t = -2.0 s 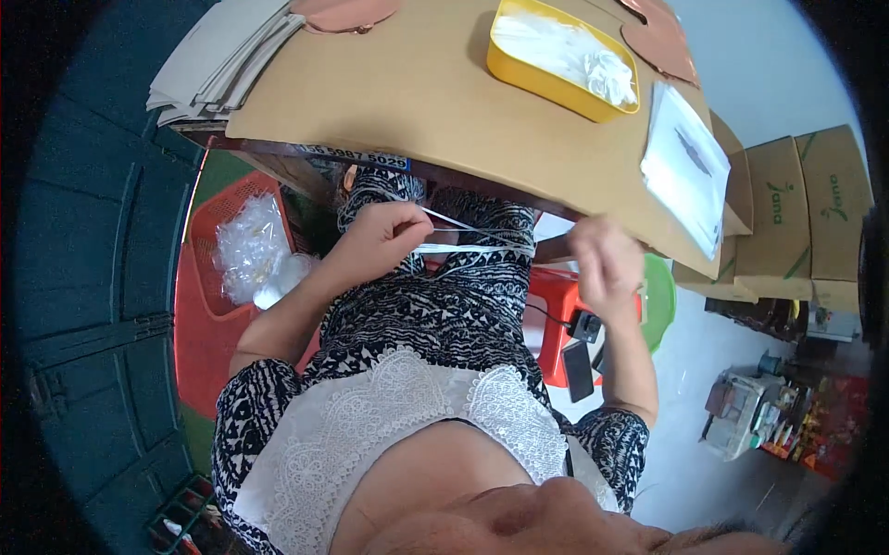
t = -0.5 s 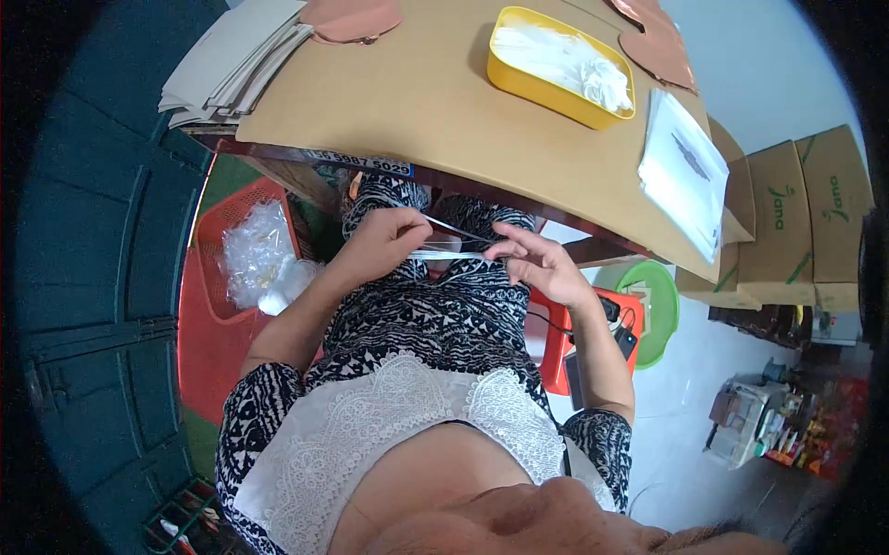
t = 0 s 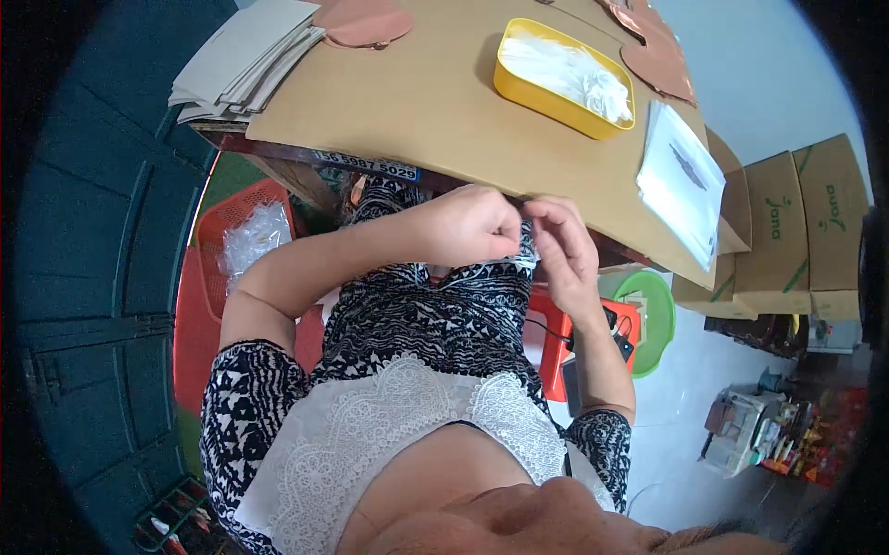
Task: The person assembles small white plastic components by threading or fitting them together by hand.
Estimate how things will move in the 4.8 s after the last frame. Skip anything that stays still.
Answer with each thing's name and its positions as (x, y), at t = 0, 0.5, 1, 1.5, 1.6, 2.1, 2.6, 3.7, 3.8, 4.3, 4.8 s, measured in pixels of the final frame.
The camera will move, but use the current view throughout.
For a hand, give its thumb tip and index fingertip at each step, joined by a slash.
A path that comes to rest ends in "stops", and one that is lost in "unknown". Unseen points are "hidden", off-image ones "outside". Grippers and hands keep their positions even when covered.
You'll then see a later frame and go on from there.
thin white ribbon: (499, 217) (553, 190) (560, 230) (585, 226) (561, 201) (570, 236) (532, 241) (570, 184) (518, 244) (570, 196) (554, 208)
left hand: (509, 247)/(501, 252) (556, 159)/(560, 158) (544, 219)/(558, 225) (556, 221)/(563, 227) (542, 210)/(552, 212) (523, 228)/(549, 232) (496, 258)/(529, 248) (500, 233)/(514, 231) (488, 250)/(522, 244) (521, 226)/(563, 210) (524, 221)/(558, 210)
right hand: (545, 232)/(533, 209) (577, 224)/(540, 215) (563, 230)/(556, 230) (558, 235)/(551, 234) (558, 241)/(549, 239) (556, 239)/(552, 240) (565, 234)/(559, 234) (550, 241)/(541, 241) (557, 238)/(547, 236) (553, 214)/(536, 210) (554, 211)/(535, 206)

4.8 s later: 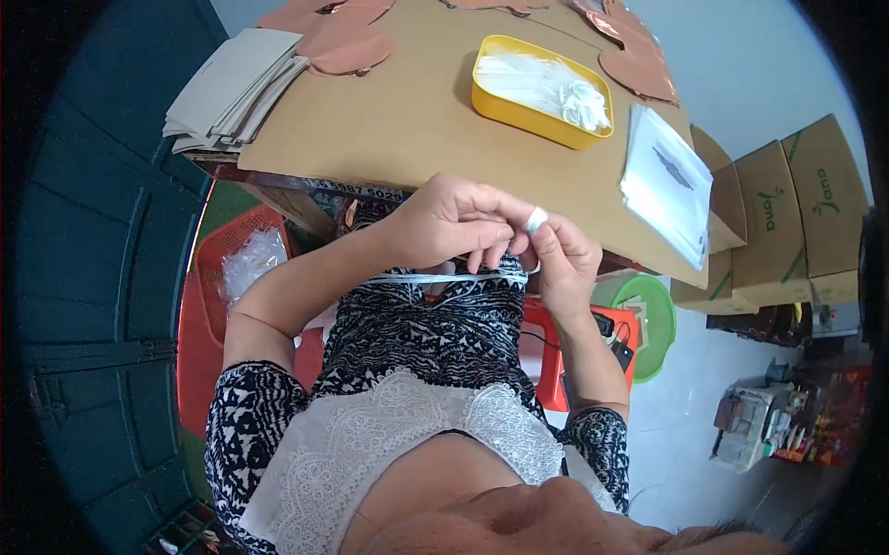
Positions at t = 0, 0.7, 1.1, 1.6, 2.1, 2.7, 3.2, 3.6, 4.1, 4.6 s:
thin white ribbon: (535, 221) (521, 232) (507, 226) hidden hidden hidden hidden hidden hidden hidden
thin white ribbon: hidden hidden hidden hidden hidden (442, 250) (463, 258) (468, 249) (482, 261) (474, 259)
left hand: (505, 235)/(538, 222) (502, 237)/(522, 238) (494, 215)/(509, 213) (475, 220)/(484, 230) (448, 232)/(455, 244) (397, 246)/(399, 251) (436, 246)/(429, 251) (456, 275)/(457, 275) (455, 261)/(454, 262) (452, 256)/(448, 254)
right hand: (536, 223)/(516, 220) (520, 233)/(533, 227) (507, 229)/(520, 228) (612, 107)/(618, 110) (622, 96)/(618, 83) (524, 276)/(525, 271) (500, 304)/(493, 292) (496, 306)/(490, 294) (503, 295)/(496, 287) (500, 272)/(496, 267)

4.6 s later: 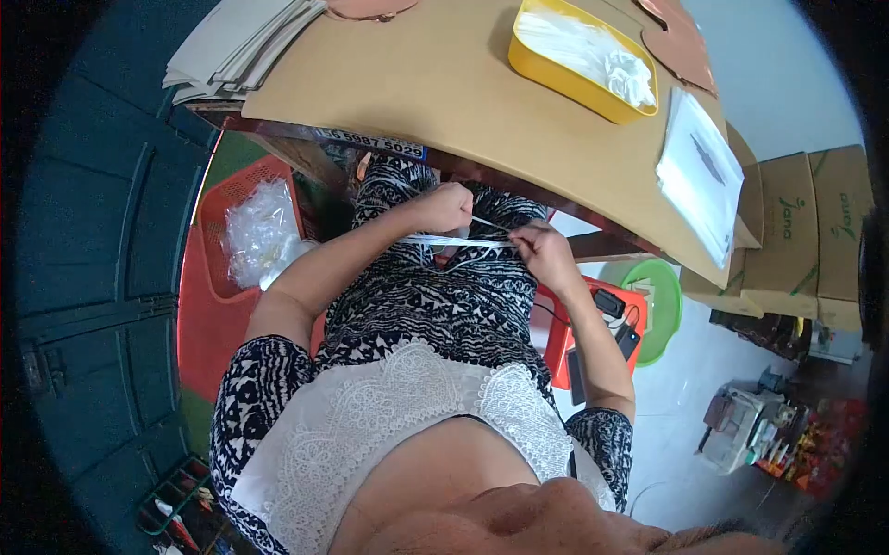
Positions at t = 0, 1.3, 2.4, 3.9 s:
thin white ribbon: (490, 225) (490, 223) (462, 210) hidden
left hand: (467, 219)/(463, 217) (475, 214)/(479, 213) (424, 207)/(412, 198) (601, 182)/(618, 174)
right hand: (517, 240)/(513, 235) (507, 234)/(504, 228) (501, 227)/(503, 223) (595, 183)/(568, 182)

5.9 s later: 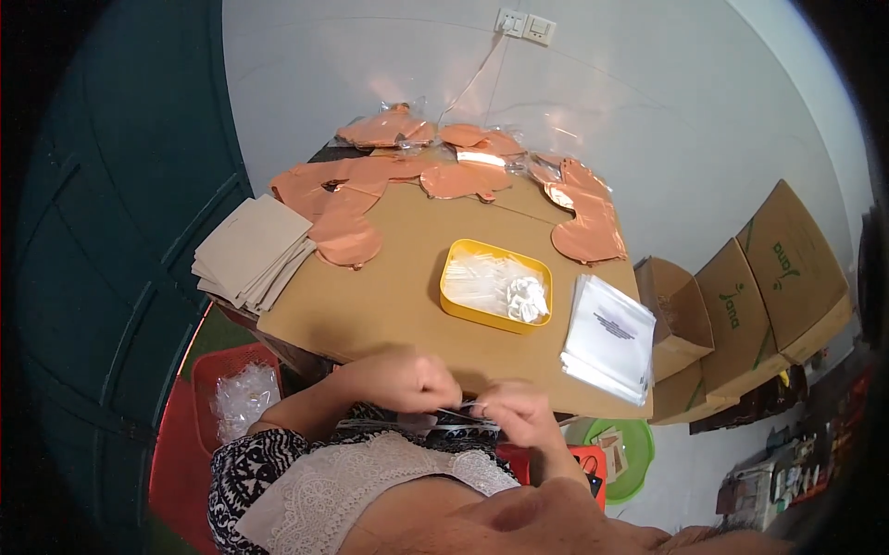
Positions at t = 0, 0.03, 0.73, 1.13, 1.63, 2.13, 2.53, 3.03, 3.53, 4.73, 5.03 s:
thin white ribbon: (461, 411) (458, 414) (461, 421) (480, 367) (464, 406) (478, 380) (477, 366) (481, 349) (475, 369) (550, 273) (550, 273)
left hand: (450, 394)/(458, 392) (448, 411)/(456, 413) (435, 429)/(469, 417) (446, 405)/(468, 396) (448, 410)/(477, 396) (464, 392)/(481, 389) (472, 372)/(482, 364) (471, 359)/(484, 355) (465, 373)/(469, 370) (364, 402)/(358, 405) (343, 410)/(341, 408)
right hand: (479, 408)/(474, 412) (483, 399)/(477, 403) (487, 394)/(480, 394) (481, 409)/(474, 410) (484, 393)/(477, 395) (488, 382)/(476, 386) (494, 366)/(490, 369) (480, 367)/(468, 374) (480, 369)/(486, 366) (519, 401)/(520, 402) (488, 443)/(485, 440)

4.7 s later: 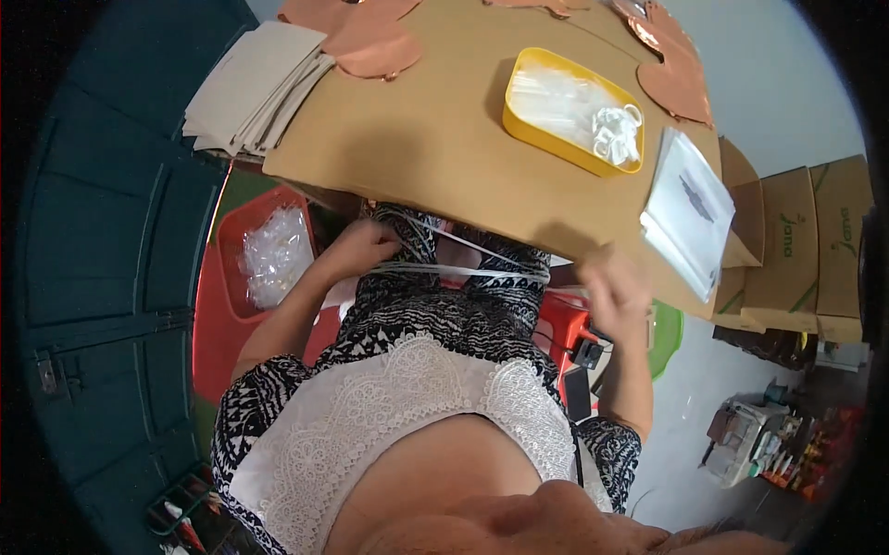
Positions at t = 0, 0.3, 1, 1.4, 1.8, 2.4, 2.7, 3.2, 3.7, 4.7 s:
thin white ribbon: (472, 246) (470, 248) (486, 251) (488, 254) (494, 256) (502, 250) (499, 254) (492, 273) (517, 270) (609, 217)
left hand: (397, 246)/(391, 249) (374, 253)/(373, 251) (465, 235)/(466, 229) (468, 244)/(467, 245) (469, 243)/(468, 243) (481, 228)/(482, 220) (474, 247)/(474, 246) (472, 266)/(467, 263) (484, 260)/(475, 256) (600, 223)/(604, 235)
right hand: (587, 265)/(588, 266) (534, 299)/(531, 295) (520, 279)/(516, 258) (521, 282)/(516, 262) (509, 285)/(503, 275) (501, 286)/(494, 278) (505, 281)/(497, 273) (513, 277)/(506, 269) (558, 281)/(550, 273) (647, 226)/(606, 178)

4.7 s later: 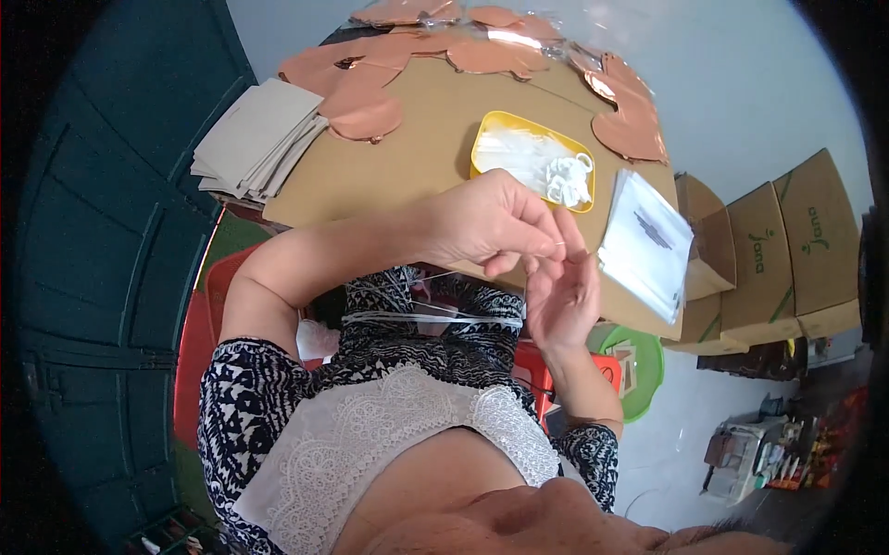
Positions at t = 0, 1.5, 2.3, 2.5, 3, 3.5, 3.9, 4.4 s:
thin white ribbon: (558, 244) (497, 258) (498, 234) (487, 206) (469, 186) (523, 214) (517, 242) (512, 226)
left hand: (550, 249)/(556, 261) (515, 219)/(520, 234) (495, 225)/(501, 235) (482, 192)/(482, 209) (464, 166)/(465, 188) (517, 198)/(519, 220) (507, 238)/(511, 255) (500, 238)/(519, 242)
right hand: (597, 251)/(559, 215) (484, 283)/(476, 293) (487, 288)/(479, 299) (468, 298)/(461, 306) (477, 326)/(477, 294) (514, 248)/(491, 236) (515, 262)/(501, 263) (519, 268)/(507, 274)

